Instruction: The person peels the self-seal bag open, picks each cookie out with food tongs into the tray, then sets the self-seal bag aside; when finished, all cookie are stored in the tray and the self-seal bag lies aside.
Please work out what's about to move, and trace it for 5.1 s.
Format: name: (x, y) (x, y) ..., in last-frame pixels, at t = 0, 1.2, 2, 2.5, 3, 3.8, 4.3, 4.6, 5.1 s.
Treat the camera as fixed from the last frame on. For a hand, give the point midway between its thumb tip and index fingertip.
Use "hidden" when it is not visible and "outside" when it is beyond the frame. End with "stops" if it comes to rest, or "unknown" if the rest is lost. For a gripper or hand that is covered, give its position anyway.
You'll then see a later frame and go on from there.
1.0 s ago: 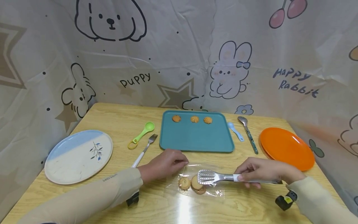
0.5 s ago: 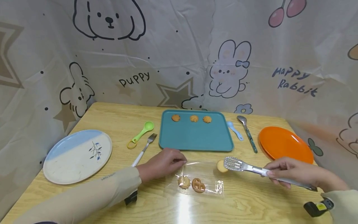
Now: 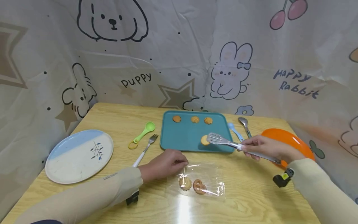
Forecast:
metal food tongs with white grips: (241, 147) (237, 143) (259, 178) (244, 180) (233, 177) (231, 176) (229, 180) (230, 181) (235, 174)
plain round cookie: (206, 141) (177, 136) stops
right hand: (240, 150) (237, 147) (259, 180) (245, 182) (235, 178) (230, 178) (229, 180) (230, 182) (236, 176)

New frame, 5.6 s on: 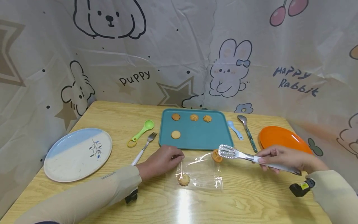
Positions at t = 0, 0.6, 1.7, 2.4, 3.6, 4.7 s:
metal food tongs with white grips: (257, 160) (231, 139) (245, 142) (258, 171) (222, 173) (267, 164)
brown pretzel-shaped cookie: (218, 156) (199, 132) (194, 134) stops
golden scalloped cookie: (183, 180) (183, 180) (183, 180) (183, 180) (183, 182) (224, 153)
right hand: (255, 161) (230, 142) (244, 145) (257, 172) (223, 174) (264, 165)

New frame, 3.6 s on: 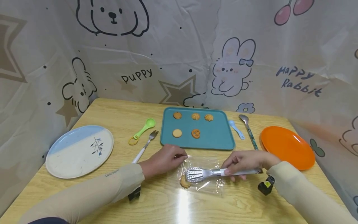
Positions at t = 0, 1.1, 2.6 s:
metal food tongs with white grips: (224, 172) (269, 164) (270, 157)
golden scalloped cookie: (185, 181) (226, 152) (213, 135)
right hand: (224, 173) (265, 165) (264, 156)

